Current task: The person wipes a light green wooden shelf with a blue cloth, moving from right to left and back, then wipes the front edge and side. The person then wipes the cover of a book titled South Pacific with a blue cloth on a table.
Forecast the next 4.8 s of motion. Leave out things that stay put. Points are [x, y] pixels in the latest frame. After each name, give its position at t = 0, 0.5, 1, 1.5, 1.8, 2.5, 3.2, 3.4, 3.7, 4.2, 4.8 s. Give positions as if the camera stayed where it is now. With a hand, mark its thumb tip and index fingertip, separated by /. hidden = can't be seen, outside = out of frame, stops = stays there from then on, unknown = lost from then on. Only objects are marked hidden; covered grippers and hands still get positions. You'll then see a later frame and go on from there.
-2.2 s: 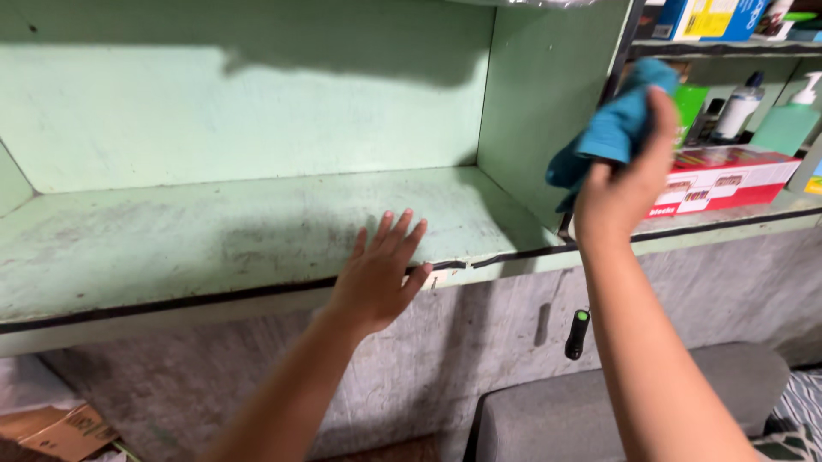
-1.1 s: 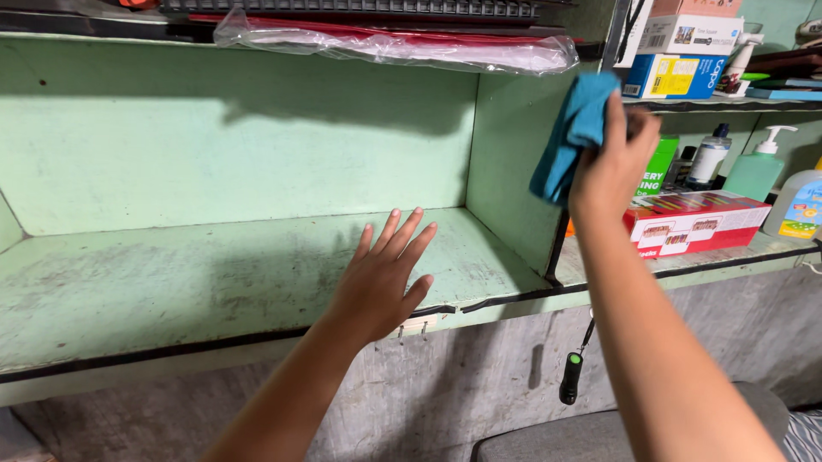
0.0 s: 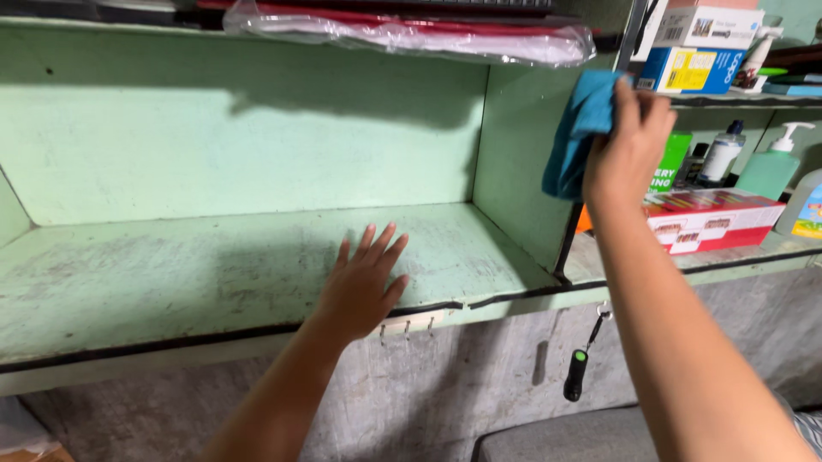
turquoise cloth: [581, 132] [567, 172] [528, 184] [556, 228] [553, 240] [492, 272] [143, 377] [7, 367] outside outside outside
left hand: [405, 278]/[402, 236] [407, 283]/[403, 239] [413, 293]/[403, 242] [415, 297]/[405, 242] [417, 298]/[408, 245] [403, 307]/[403, 259] [97, 292]/[100, 302] outside/[44, 282] outside outside outside
right hand: [618, 131]/[623, 85] [586, 177]/[589, 141] [553, 195]/[551, 143] [579, 233]/[581, 202] [573, 249]/[573, 222] [514, 254]/[513, 247] [192, 312]/[230, 245] outside outside outside outside

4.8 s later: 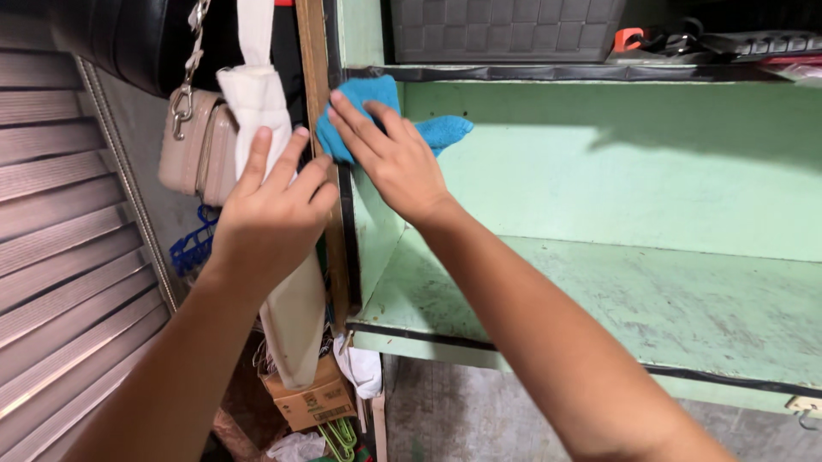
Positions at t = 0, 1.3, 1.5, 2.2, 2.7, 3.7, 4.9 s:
turquoise cloth: [375, 118] [387, 237] [388, 258] [398, 332] [451, 321] outside outside
left hand: [319, 194]/[316, 187] [317, 220]/[319, 211] [316, 230]/[327, 207] [334, 259]/[337, 228] [388, 300]/[397, 270] outside/[511, 430] outside
right hand: [366, 151]/[335, 108] [386, 282]/[359, 277] [385, 296]/[358, 287] [392, 331]/[368, 325] [409, 322]/[404, 291] outside/[586, 442] outside

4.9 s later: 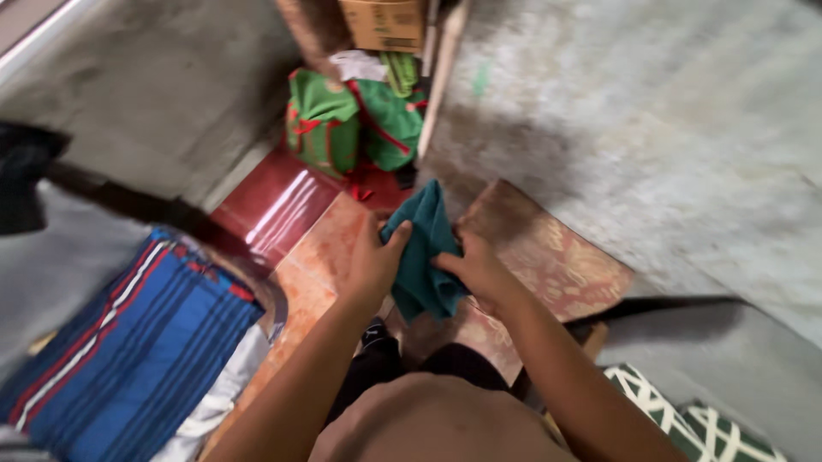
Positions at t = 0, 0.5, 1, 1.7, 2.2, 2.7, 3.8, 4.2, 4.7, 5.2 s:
turquoise cloth: [425, 250] [366, 258] [355, 328] [295, 425] outside outside outside outside outside outside
left hand: [409, 221]/[400, 215] [361, 261]/[336, 259] [354, 333]/[348, 333] [303, 428]/[296, 419] outside outside outside outside outside outside
right hand: [435, 259]/[435, 234] [375, 247]/[363, 235] [363, 342]/[347, 321] [296, 423]/[282, 424] outside outside outside outside outside outside

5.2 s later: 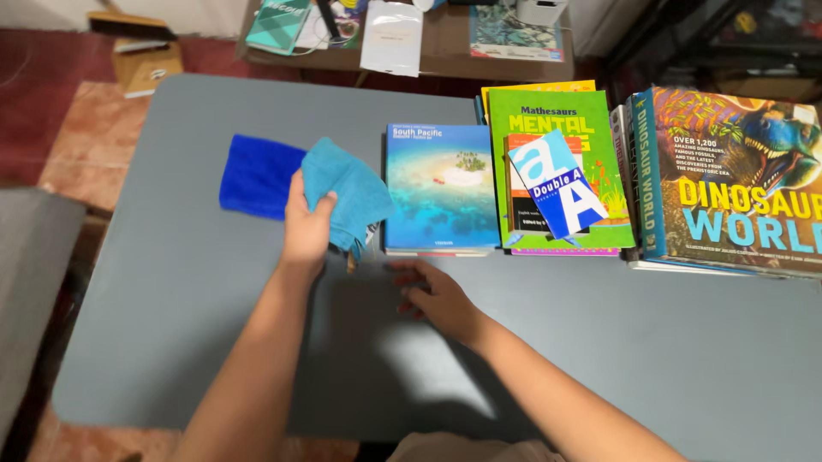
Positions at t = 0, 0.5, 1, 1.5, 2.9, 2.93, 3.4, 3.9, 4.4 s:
turquoise cloth: [347, 193] [342, 144] stops
royal blue cloth: [259, 177] [259, 177] [280, 198] [437, 313] [550, 345] [550, 346] [567, 345] [616, 347] [498, 362]
South Pacific book: [441, 187] [441, 187] [441, 187] [441, 187] [437, 185] [437, 186] [434, 204] [455, 337] [509, 360]
left hand: [333, 194]/[320, 162] [325, 142]/[290, 124] [281, 187]/[223, 158] [407, 283]/[391, 269] [430, 226]/[370, 209] [429, 226]/[369, 210] [416, 248]/[389, 232] [401, 353]/[398, 326] [453, 314]/[460, 286]
right hand: [410, 295]/[395, 270] [398, 262]/[387, 242] [401, 255]/[391, 238] [462, 287]/[443, 264] [521, 335]/[565, 290] [524, 337]/[563, 290] [576, 339]/[561, 306] [639, 345]/[653, 308] [460, 383]/[465, 326]

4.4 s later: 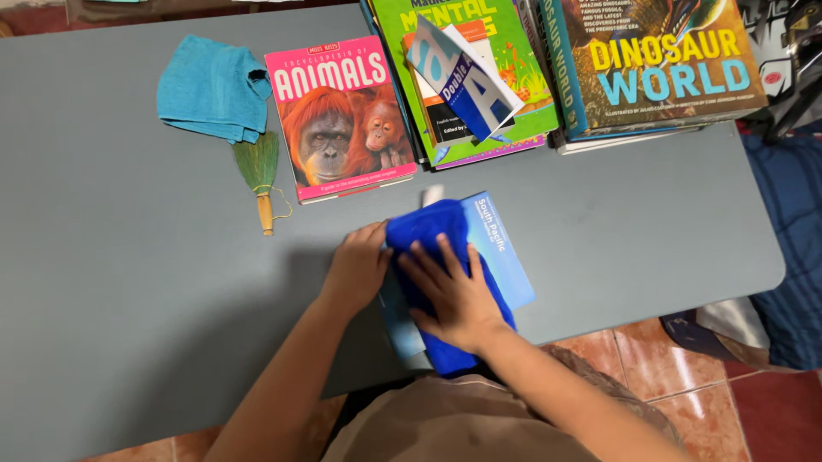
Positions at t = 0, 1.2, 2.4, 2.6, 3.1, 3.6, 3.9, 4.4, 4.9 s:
royal blue cloth: [446, 282] [494, 275] [529, 244] [508, 266] [508, 264] [545, 208] [513, 252] [555, 210] [546, 259]
South Pacific book: [457, 277] [491, 246] [499, 233] [503, 236] stops
left hand: [391, 248]/[393, 217] [433, 310]/[414, 259] [453, 281]/[434, 237] [455, 287]/[438, 234] [477, 309]/[442, 225] [479, 314]/[448, 228] [480, 313]/[448, 228] [479, 315]/[447, 228] [480, 313]/[439, 227]
right hand: [413, 314]/[403, 256] [472, 302]/[455, 253] [493, 258]/[490, 213] [488, 300]/[465, 260] [476, 284]/[466, 240] [506, 206]/[513, 161] [477, 269]/[470, 223] [518, 208]/[531, 163] [514, 276]/[504, 230]

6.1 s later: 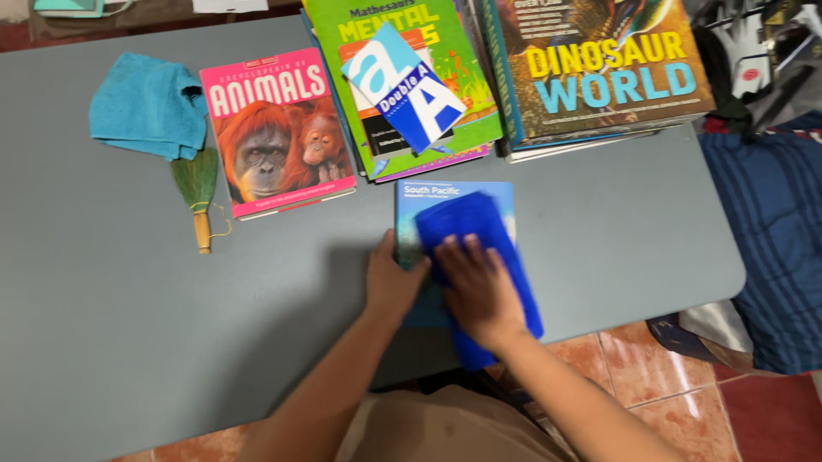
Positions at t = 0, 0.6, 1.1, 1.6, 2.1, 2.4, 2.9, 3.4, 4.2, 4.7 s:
royal blue cloth: [478, 276] [452, 216] [517, 269] [476, 274] [462, 284] [506, 284] [545, 238] [526, 259] [424, 263] [468, 265]
South Pacific book: [457, 253] [470, 273] [473, 311] [485, 310] [470, 315] [443, 301] [465, 240] [429, 267] stops
left hand: [429, 259]/[403, 236] [446, 287]/[433, 244] [439, 290]/[424, 266] [442, 283]/[433, 271] [436, 270]/[427, 253] [410, 265]/[406, 246] [412, 259]/[406, 221] [355, 322]/[378, 311] [360, 312]/[342, 237] [363, 290]/[350, 213]
right hand: [451, 295]/[444, 248] [437, 257]/[419, 230] [486, 229]/[492, 233] [459, 254]/[445, 237] [450, 251]/[442, 234] [507, 221]/[507, 233] [584, 163]/[573, 195] [595, 221]/[560, 232] [385, 274]/[381, 222] [432, 271]/[431, 218]

